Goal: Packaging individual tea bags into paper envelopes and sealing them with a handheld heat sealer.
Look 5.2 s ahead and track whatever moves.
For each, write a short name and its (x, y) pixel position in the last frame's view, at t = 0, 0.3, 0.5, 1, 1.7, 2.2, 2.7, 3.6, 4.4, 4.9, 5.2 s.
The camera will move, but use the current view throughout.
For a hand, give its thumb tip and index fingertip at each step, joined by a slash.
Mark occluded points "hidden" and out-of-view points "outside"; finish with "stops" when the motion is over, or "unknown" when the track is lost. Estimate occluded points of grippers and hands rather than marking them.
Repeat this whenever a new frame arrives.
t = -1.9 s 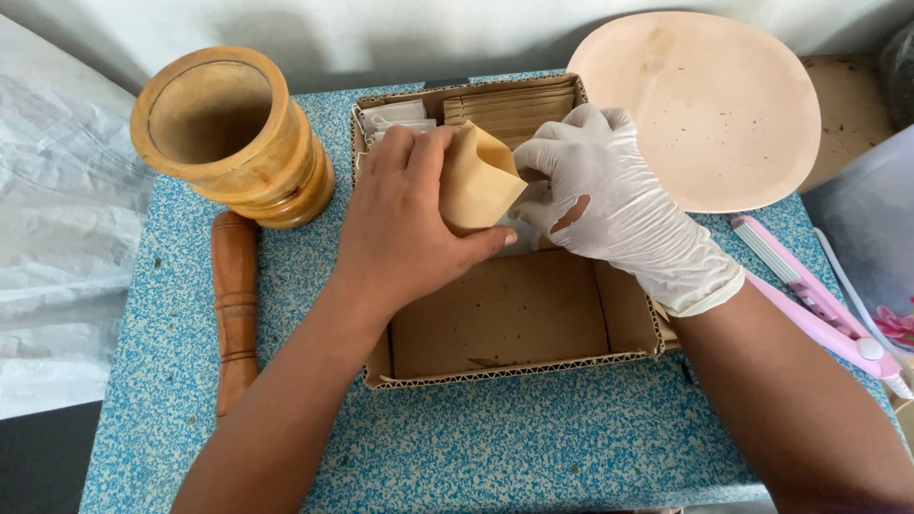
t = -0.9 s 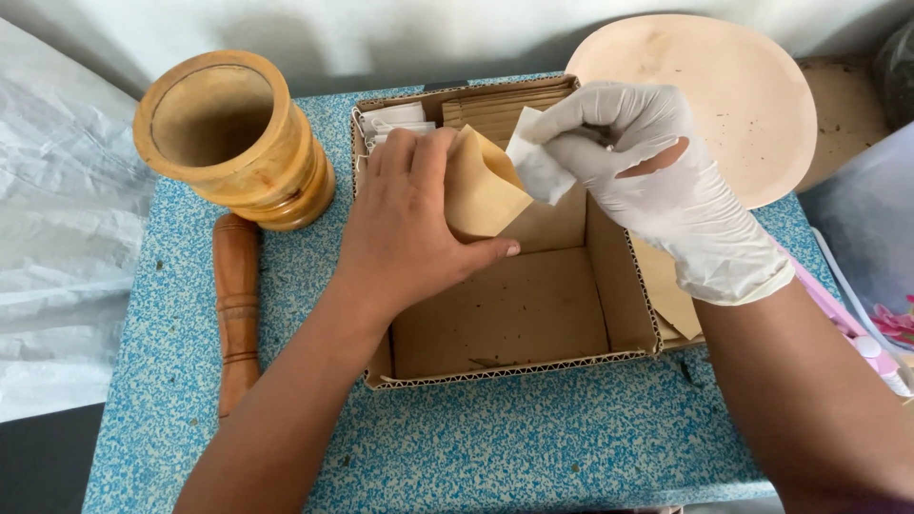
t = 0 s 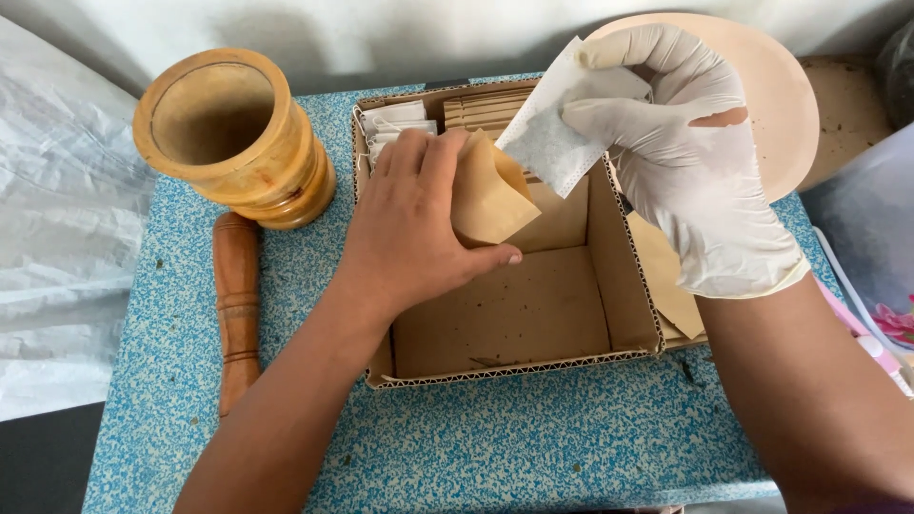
brown paper envelope: (490, 191) (489, 193) (488, 192) (489, 197) (494, 208) (489, 211) (488, 214) (485, 209) (481, 210) (489, 205) (485, 202)
white tea bag: (564, 120) (553, 132) (558, 134) (555, 147) (543, 137) (529, 138) (522, 142) (491, 179) hidden hidden hidden
left hand: (517, 263)/(465, 143) (512, 265)/(464, 149) (508, 256)/(464, 147) (510, 268)/(464, 151) (512, 284)/(467, 161) (513, 282)/(463, 166) (511, 285)/(459, 170) (518, 278)/(455, 162) (522, 276)/(460, 155) (520, 276)/(459, 156) (520, 268)/(455, 158)
right hand: (576, 111)/(594, 61) (559, 130)/(573, 77) (561, 133)/(577, 72) (550, 145)/(558, 82) (542, 135)/(547, 90) (530, 137)/(543, 86) (520, 140)/(535, 95) (519, 145)/(513, 100) (496, 193)/(463, 125) (533, 134)/(504, 86) (561, 95)/(519, 89)

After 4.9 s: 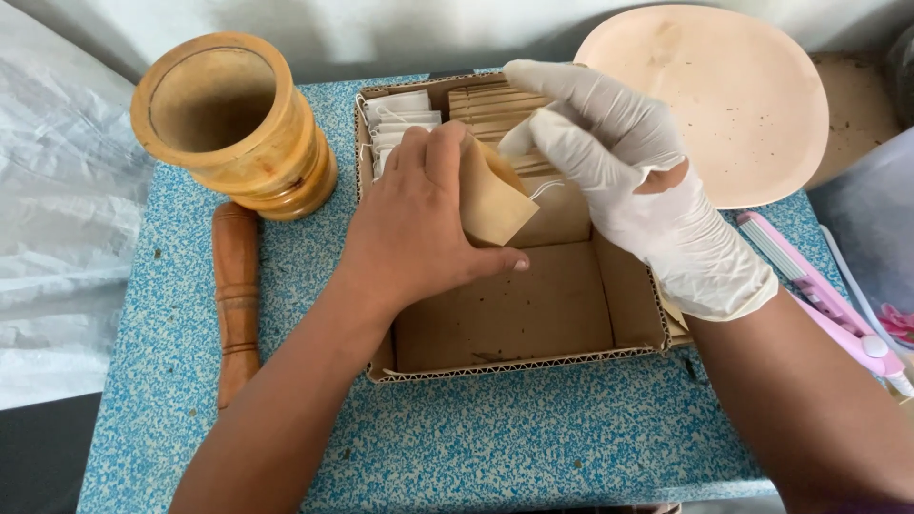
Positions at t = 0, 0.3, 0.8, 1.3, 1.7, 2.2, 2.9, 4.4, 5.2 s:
brown paper envelope: (494, 197) (490, 193) (491, 194) (484, 195) (487, 190) (481, 186) (479, 180) (505, 206) (508, 209)
left hand: (525, 269)/(465, 146) (525, 261)/(461, 148) (528, 265)/(462, 146) (525, 261)/(455, 146) (525, 261)/(458, 142) (538, 264)/(464, 126) (531, 238)/(455, 134) (480, 179)/(477, 178) (479, 169)/(475, 173)
right hand: (544, 123)/(513, 73) (574, 82)/(529, 77) (538, 132)/(499, 90) (528, 181)/(486, 119) (527, 146)/(511, 84) (503, 184)/(498, 185) (501, 164)/(502, 128) (533, 183)/(504, 150) (537, 182)/(509, 136)

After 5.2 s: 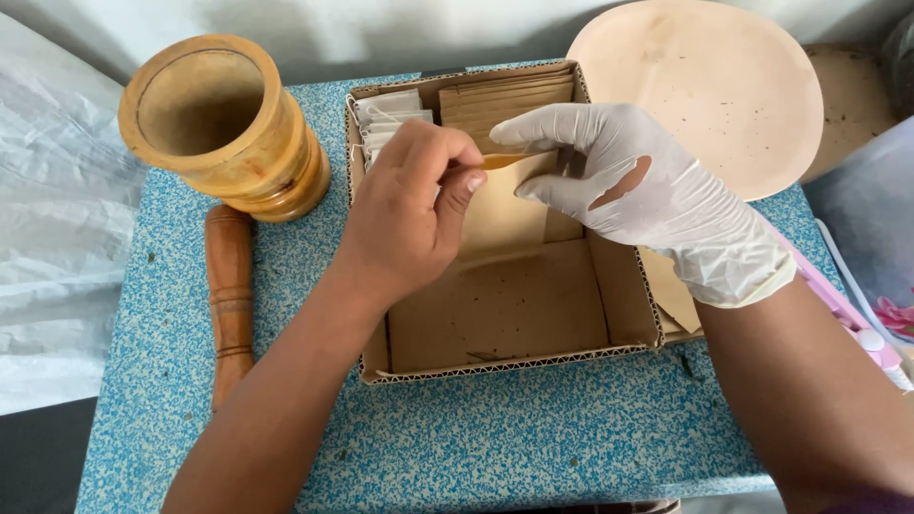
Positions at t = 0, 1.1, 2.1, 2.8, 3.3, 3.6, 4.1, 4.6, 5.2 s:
pink handheld heat sealer: (831, 300) (831, 300) (831, 300) (890, 297) (841, 276) (869, 272) (879, 299) outside (750, 128)
left hand: (471, 169)/(468, 173) (469, 210)/(465, 156) (523, 230)/(504, 115) (770, 263)/(779, 243) (761, 274)/(782, 235) (778, 250)/(797, 220) (751, 288)/(732, 270) (801, 261)/(860, 182) (624, 202)/(671, 40)
right hand: (532, 181)/(503, 135) (536, 197)/(507, 136) (571, 196)/(528, 149) (880, 313)/(855, 264) (786, 313)/(789, 288) (812, 304)/(819, 264) (834, 322)/(820, 277) (864, 292)/(850, 223) (697, 156)/(704, 74)

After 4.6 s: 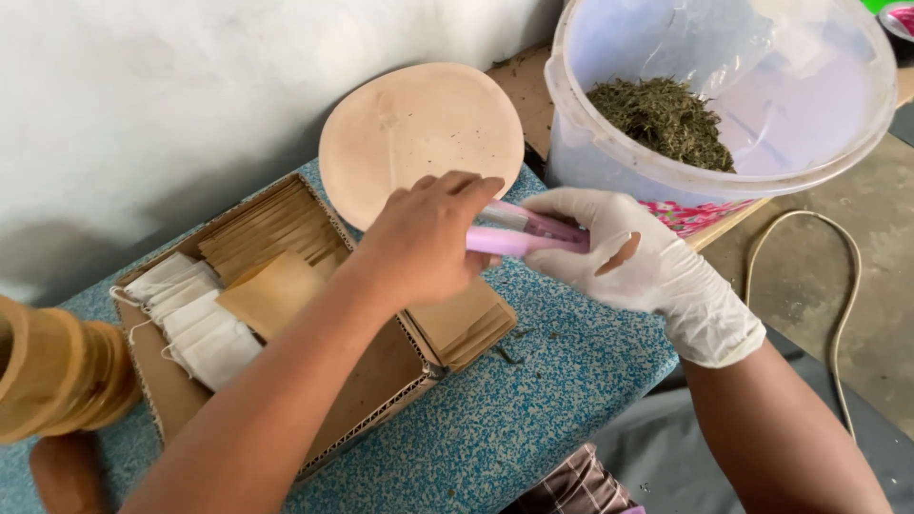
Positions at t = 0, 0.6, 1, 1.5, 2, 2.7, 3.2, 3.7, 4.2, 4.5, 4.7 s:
brown paper envelope: (271, 296) (271, 296) (271, 296) (271, 296) (274, 308) (271, 313) (274, 315) (276, 315) (268, 318) stops
pink handheld heat sealer: (528, 233) (337, 213) (234, 249) (240, 263) (233, 260) (244, 263) (249, 270) (246, 274) stops
left hand: (492, 254)/(500, 180) (341, 277)/(298, 156) (265, 322)/(209, 292) (248, 311)/(241, 316) (236, 311)/(230, 317) (227, 311)/(222, 316) (235, 307)/(225, 313) (234, 309)/(227, 315) (249, 315)/(247, 304) (244, 313)/(214, 297) (241, 316)/(209, 260)
right hand: (526, 260)/(508, 212) (367, 223)/(338, 167) (265, 256)/(233, 209) (275, 264)/(246, 232) (265, 260)/(241, 223) (273, 264)/(257, 236) (276, 266)/(263, 244) (269, 270)/(257, 247) (265, 268)/(267, 257) (267, 263)/(285, 264) (267, 262)/(276, 264)

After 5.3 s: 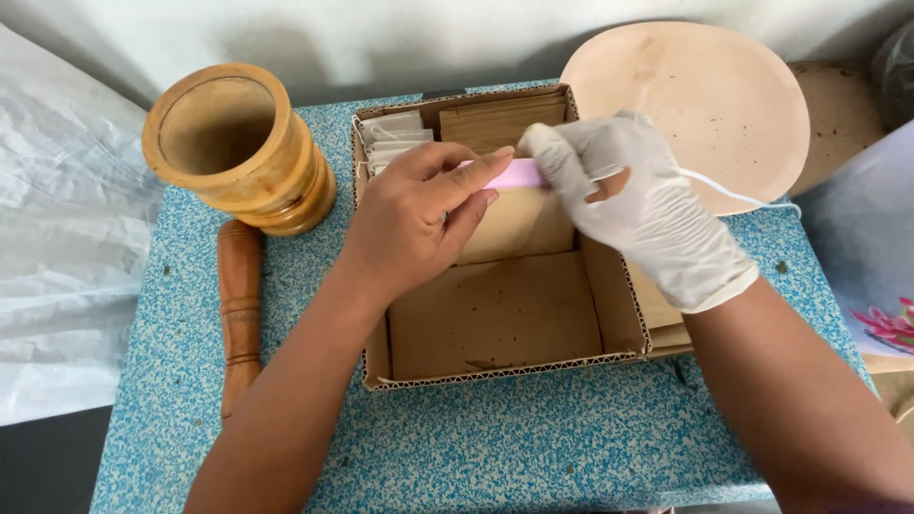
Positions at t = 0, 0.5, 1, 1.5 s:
brown paper envelope: (503, 223) (501, 243) (498, 233) (503, 231)
left hand: (486, 189)/(504, 153) (496, 202)/(503, 151) (498, 210)/(496, 159) (489, 203)/(509, 172)
right hand: (530, 130)/(580, 182) (535, 130)/(573, 201) (530, 134)/(569, 200) (518, 136)/(531, 174)

